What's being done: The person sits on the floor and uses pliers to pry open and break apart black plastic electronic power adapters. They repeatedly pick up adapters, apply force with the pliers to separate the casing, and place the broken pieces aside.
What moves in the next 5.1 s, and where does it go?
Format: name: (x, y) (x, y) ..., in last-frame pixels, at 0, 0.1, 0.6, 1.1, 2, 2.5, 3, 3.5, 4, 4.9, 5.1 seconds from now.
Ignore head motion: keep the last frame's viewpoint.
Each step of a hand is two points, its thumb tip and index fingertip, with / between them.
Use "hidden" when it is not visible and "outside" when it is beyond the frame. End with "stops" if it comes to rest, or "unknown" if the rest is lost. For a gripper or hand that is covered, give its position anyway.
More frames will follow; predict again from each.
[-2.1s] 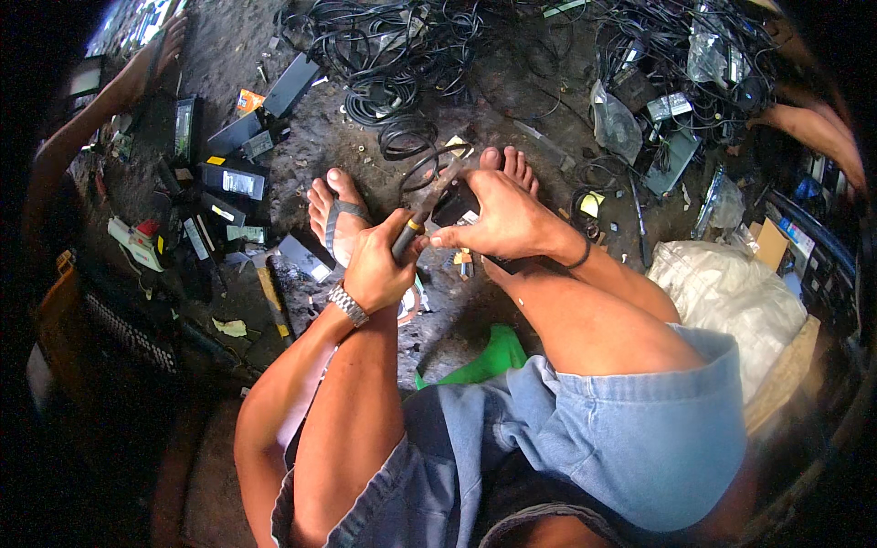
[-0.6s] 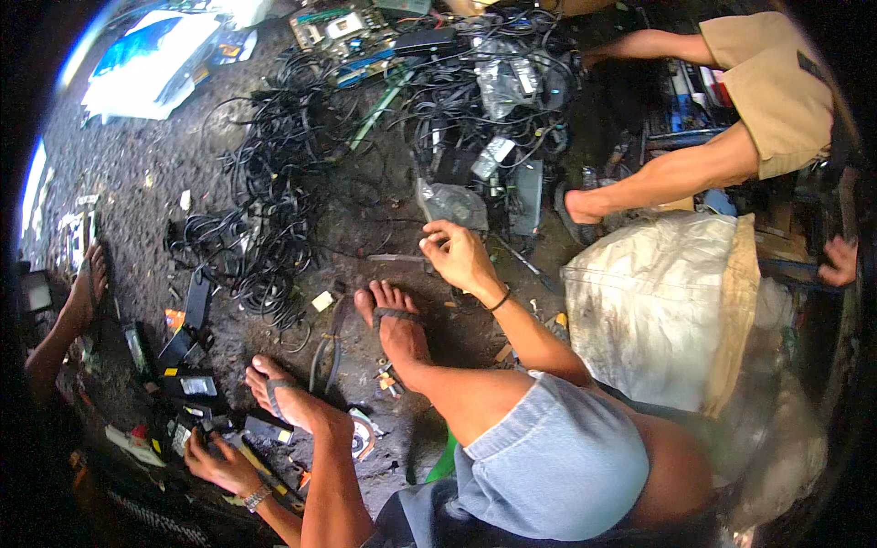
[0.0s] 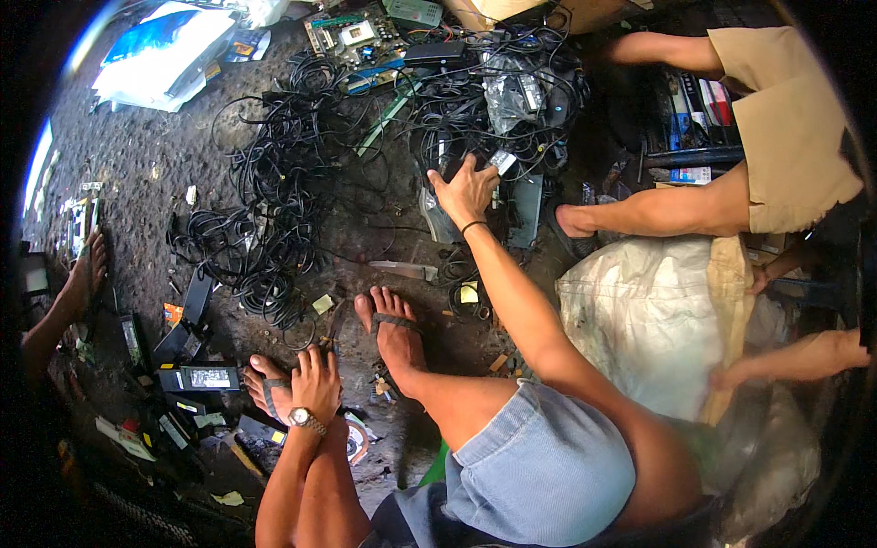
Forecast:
rusty pliers with dark handles: (323, 348) (322, 341) (318, 358) (333, 365) (349, 352) (364, 360) (358, 364) (353, 368) (325, 350) (442, 308) (444, 311)
small black power adapter: (466, 159) (463, 157) (410, 277) (383, 323) (373, 338) (403, 253) (214, 385) hidden hidden hidden hidden
long black power adapter with label: (441, 149) (441, 149) (441, 149) (441, 149) (441, 149) (441, 149) (441, 149) (441, 146) (450, 222) (495, 318) (494, 317)
left hand: (332, 380)/(324, 357) (334, 377)/(325, 354) (307, 396)/(309, 381) (330, 421)/(336, 374) (352, 382)/(336, 368) (362, 391)/(351, 363) (343, 396)/(338, 370) (339, 400)/(345, 390) (322, 394)/(326, 362) (420, 344)/(427, 320) (425, 339)/(417, 316)
right hand: (430, 173)/(471, 155) (431, 175)/(467, 155) (413, 297)/(386, 258) (396, 345)/(346, 282) (380, 369)/(339, 293) (389, 246)/(390, 222) (247, 379)/(231, 321) (424, 158)/(450, 157) (448, 227)/(445, 240) (496, 335)/(485, 336) (492, 332)/(478, 332)

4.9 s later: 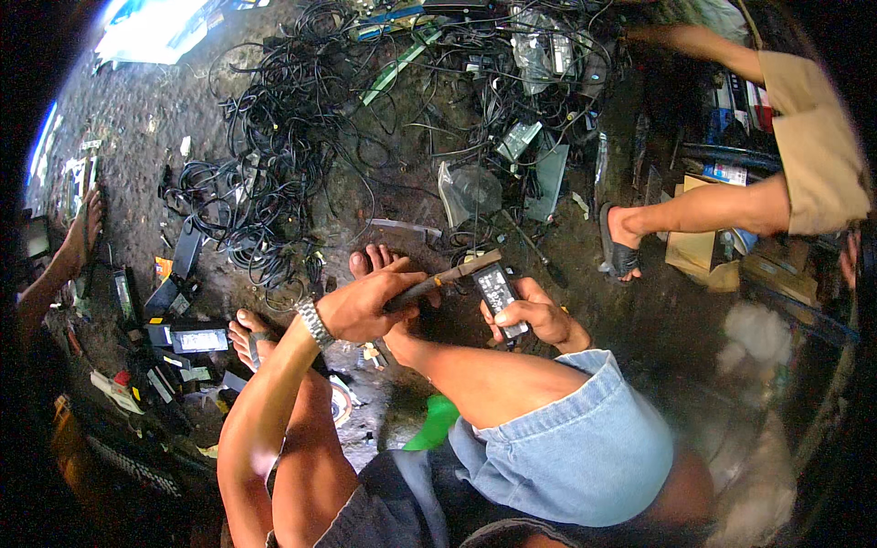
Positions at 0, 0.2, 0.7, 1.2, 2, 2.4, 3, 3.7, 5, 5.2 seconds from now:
rusty pliers with dark handles: (443, 278) (444, 282) (371, 293) (325, 300) (331, 297) (347, 311) (424, 267) (481, 292) (339, 301) (341, 296)
long black power adapter with label: (499, 299) (497, 297) (311, 287) hidden hidden hidden hidden hidden hidden hidden
black power adapter with white label: (518, 140) (518, 140) (518, 140) (518, 140) (505, 184) (443, 288) (473, 307) (520, 318) hidden hidden
left hand: (413, 315)/(425, 290) (420, 310)/(414, 284) (326, 334)/(326, 308) (325, 329)/(329, 310) (330, 329)/(323, 304) (336, 348)/(343, 325) (381, 309)/(399, 271) (440, 319)/(454, 288) (333, 333)/(329, 327) (333, 328)/(330, 316)
right hand: (497, 318)/(486, 315) (493, 313)/(479, 310) (311, 311)/(335, 290) (336, 224)/(336, 211) (487, 207)/(509, 193) (442, 306)/(442, 300) (473, 330)/(475, 292) (524, 334)/(526, 298) (364, 245)/(376, 225) (463, 198)/(480, 173)

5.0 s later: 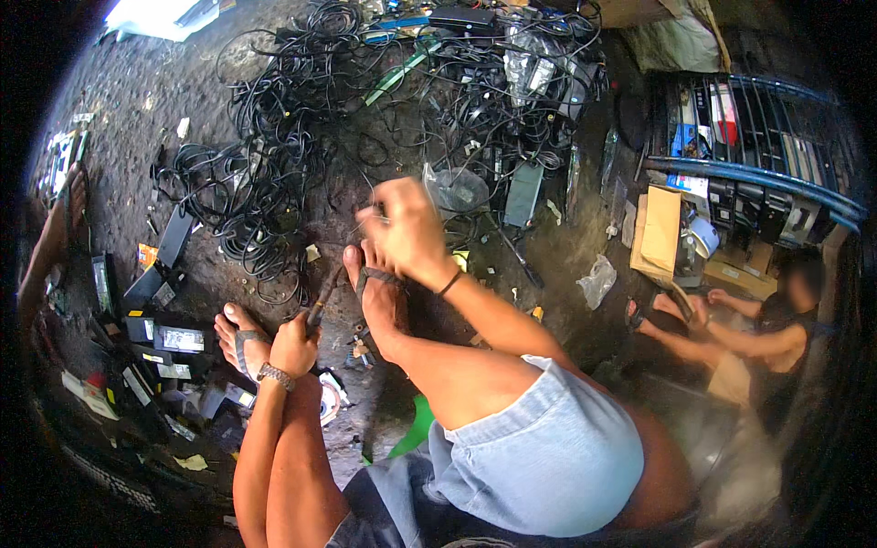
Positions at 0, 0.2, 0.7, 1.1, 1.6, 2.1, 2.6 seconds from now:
small clear plastic bag: (456, 189) (452, 177) (439, 193) (316, 255) (306, 276) (302, 280) (298, 286)
left hand: (317, 330)/(312, 324) (317, 324)/(313, 312) (322, 308)/(308, 295) (347, 271)/(339, 264) (323, 285)/(327, 289) (316, 297)/(310, 298) (284, 290)/(273, 288)
right hand: (360, 233)/(373, 214) (447, 197)/(465, 172) (468, 205)/(474, 195) (365, 275)/(367, 264) (333, 286)/(338, 285) (348, 270)/(362, 291) (331, 299)/(350, 302)

